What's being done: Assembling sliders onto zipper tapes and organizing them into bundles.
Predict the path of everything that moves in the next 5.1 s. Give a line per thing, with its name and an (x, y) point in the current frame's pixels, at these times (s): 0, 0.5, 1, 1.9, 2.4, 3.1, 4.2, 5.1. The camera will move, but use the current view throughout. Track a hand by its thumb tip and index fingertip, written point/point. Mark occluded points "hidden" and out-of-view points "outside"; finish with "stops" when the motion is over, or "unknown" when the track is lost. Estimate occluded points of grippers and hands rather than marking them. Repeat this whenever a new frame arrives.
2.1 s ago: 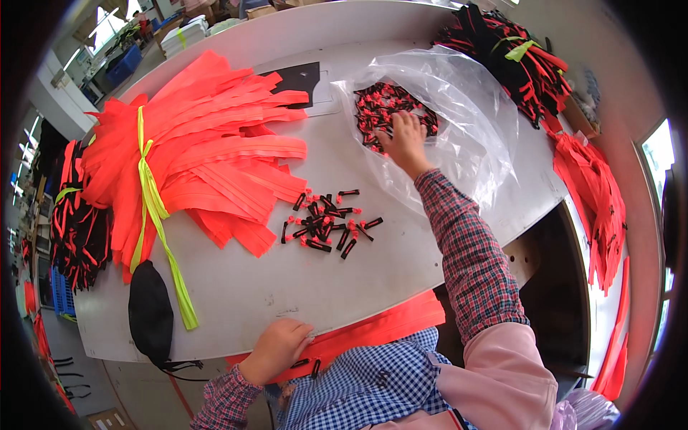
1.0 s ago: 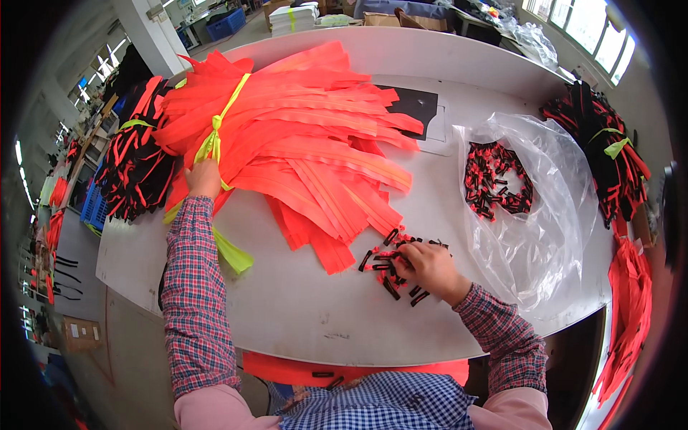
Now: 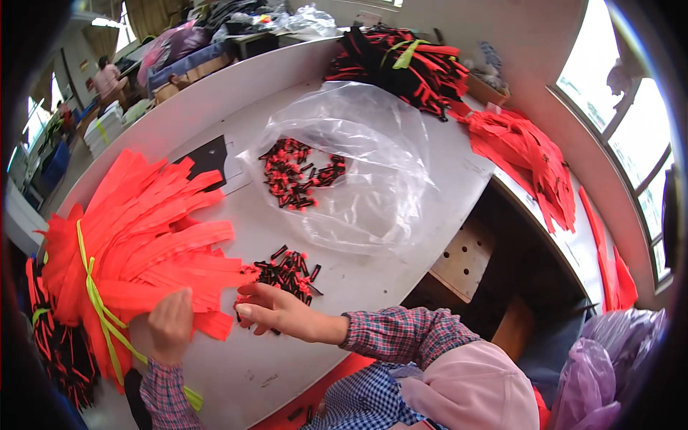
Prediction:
orange zipper tape: (191, 314) (220, 382) (226, 391) (222, 404) (219, 409) (231, 414) (232, 412) (250, 414)
red zipper slider with black pull tab: hidden hidden hidden hidden hidden (322, 413) (271, 410) (297, 425)
left hand: (187, 299)/(186, 285) (271, 393)/(259, 381) (299, 413)/(292, 400) (299, 415)/(294, 411) (286, 415)/(279, 408) (302, 412)/(295, 404) (288, 413)/(279, 394) (314, 415)/(300, 400)
right hand: (248, 306)/(243, 298) (286, 384)/(276, 379) (309, 407)/(303, 402) (294, 367)/(296, 365) (291, 328)/(286, 325) (313, 405)/(303, 396) (317, 409)/(312, 411) (323, 423)/(310, 412)

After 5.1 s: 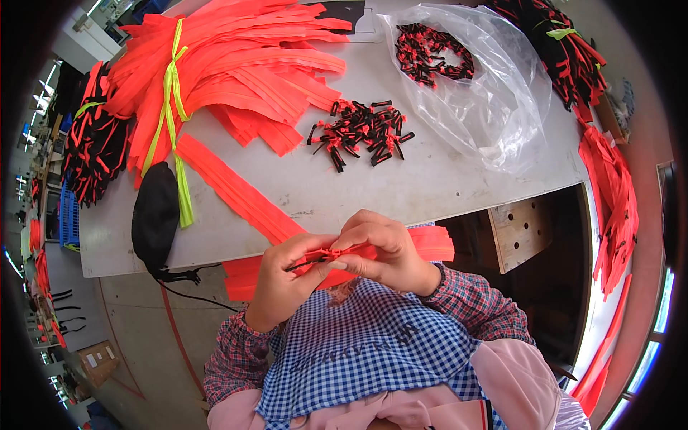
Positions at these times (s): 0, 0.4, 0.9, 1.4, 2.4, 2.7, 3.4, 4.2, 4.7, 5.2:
orange zipper tape: (269, 220) (270, 221) (269, 222) (282, 222) (338, 225) (383, 191) (324, 272) (334, 265) stops
red zipper slider with black pull tab: (310, 259) (309, 270) (322, 268) (332, 262) (381, 217) (393, 206) (337, 274) (339, 266) stops
red zipper slider with black pull tab: hidden hidden hidden hidden hidden hidden hidden hidden (355, 149) (346, 170)
left hand: (334, 259)/(331, 232) (331, 271)/(335, 255) (331, 270)/(338, 256) (338, 264)/(337, 251) (324, 251)/(318, 234) (244, 232)/(239, 219) (298, 227)/(299, 199) (295, 230)/(297, 218) (290, 226)/(287, 214) (304, 224)/(304, 209)
right hand: (341, 268)/(336, 248) (337, 281)/(333, 258) (341, 280)/(337, 262) (340, 273)/(345, 258) (506, 124)/(485, 120) (577, 163)/(565, 160) (314, 224)/(311, 198) (333, 178)/(333, 184) (359, 151)/(364, 148) (337, 228)/(327, 213)

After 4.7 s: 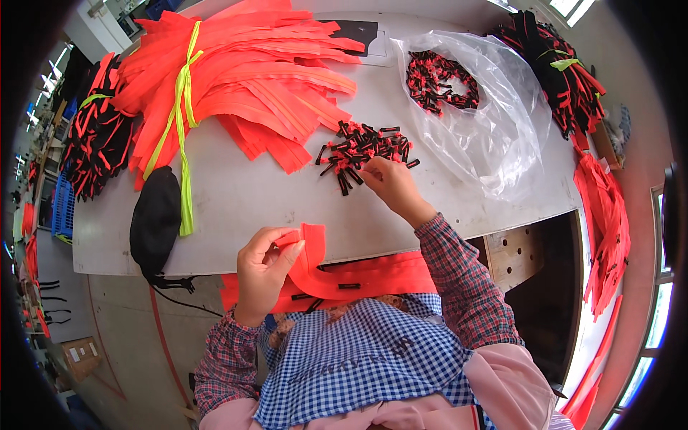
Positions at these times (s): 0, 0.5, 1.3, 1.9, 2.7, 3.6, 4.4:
orange zipper tape: (342, 284) (342, 290) (339, 292) (344, 288) (350, 291) (345, 296) (348, 296)
red zipper slider with black pull tab: (361, 172) (354, 193) (331, 254) (317, 266) (336, 273) (320, 272) (334, 287)
left hand: (298, 245)/(295, 234) (315, 245)/(315, 231) (318, 254)/(318, 233) (307, 250)/(315, 223) (321, 267)/(329, 236) (319, 272)/(320, 262) (327, 272)/(321, 262)
right hand: (365, 174)/(370, 171) (348, 251)/(340, 237) (340, 247)/(333, 213) (331, 248)/(337, 254) (333, 251)/(335, 254) (325, 281)/(320, 265) (328, 280)/(326, 266)

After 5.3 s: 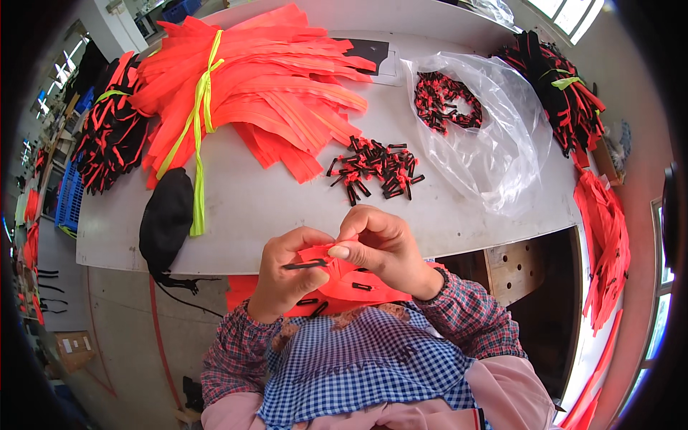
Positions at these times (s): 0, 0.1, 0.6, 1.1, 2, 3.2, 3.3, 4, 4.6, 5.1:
orange zipper tape: (350, 287) (351, 286) (361, 215) (360, 284) (334, 289) (334, 289) (334, 289) hidden hidden hidden
red zipper slider with black pull tab: (362, 287) (363, 286) (324, 279) (315, 296) (303, 291) hidden hidden hidden hidden hidden
red zipper slider with black pull tab: (307, 263) (294, 242) (325, 223) (323, 287) (309, 279) hidden hidden hidden hidden hidden
left hand: (335, 260)/(334, 245) (333, 254)/(332, 245) (347, 241)/(348, 228) (313, 300)/(318, 273) (301, 249)/(303, 242) (205, 119)/(201, 101) (203, 122)/(198, 105) (254, 55)/(247, 52) (183, 87)/(184, 86) (245, 50)/(236, 46)
right hand: (339, 250)/(344, 249) (335, 247)/(341, 249) outside (493, 257)/(492, 259) outside (280, 148)/(278, 115) (280, 148)/(277, 116) (274, 146)/(270, 120) (273, 147)/(271, 119) unknown

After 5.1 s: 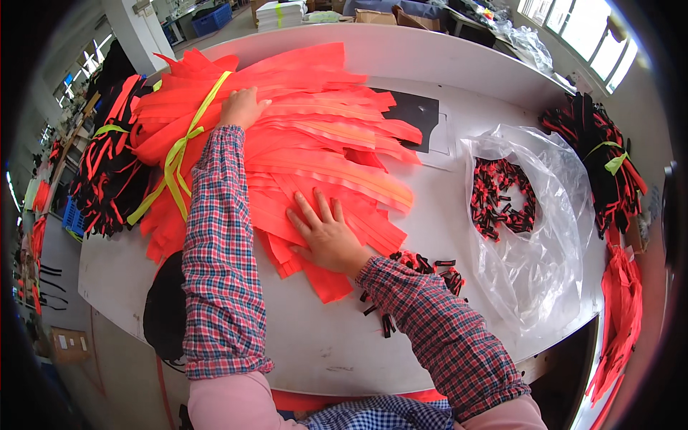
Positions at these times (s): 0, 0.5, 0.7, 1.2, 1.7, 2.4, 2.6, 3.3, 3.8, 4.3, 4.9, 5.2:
bundle of orange zipper tapes tied with yellow ribbon: (269, 148) (261, 150) (261, 150) (261, 150) (258, 151) (260, 162) stops
orange zipper tape: hidden hidden (276, 276) (316, 364) (295, 372) (281, 401) (289, 404) (302, 411) (306, 410) (304, 408) (315, 420) (316, 418)
red zipper slider with black pull tab: hidden hidden hidden hidden hidden hidden hidden hidden hidden (392, 309) outside outside
left hand: (264, 100)/(254, 92) (293, 169)/(303, 138) (336, 289)/(356, 263) (362, 419)/(362, 403) (202, 220)/(193, 204) outside/(379, 427) outside/(381, 429) outside (367, 429)/(375, 429) (369, 429)/(369, 426) outside/(377, 428) outside/(381, 429)

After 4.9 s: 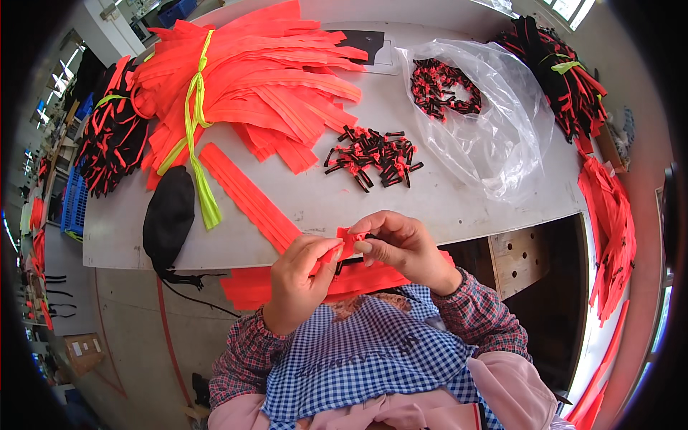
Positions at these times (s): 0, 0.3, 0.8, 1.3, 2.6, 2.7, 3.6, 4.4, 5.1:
red zipper slider with black pull tab: (356, 245) (352, 257) (366, 259) hidden (324, 270) (327, 271) (331, 282) (348, 277) (343, 272)
left hand: (336, 252)/(336, 239) (341, 256)/(341, 242) (335, 252)/(335, 239) (334, 257)/(335, 244) (324, 260)/(326, 234) (325, 268)/(325, 243) (332, 284)/(334, 273) (337, 275)/(338, 261) (333, 255)/(336, 253)
right hand: (365, 246)/(353, 234) (355, 246)/(346, 239) (353, 235)/(344, 238) (346, 253)/(345, 250) (336, 262)/(332, 255) (337, 263)/(330, 251) (339, 294)/(337, 274) (342, 268)/(347, 265) (339, 243)/(343, 248)

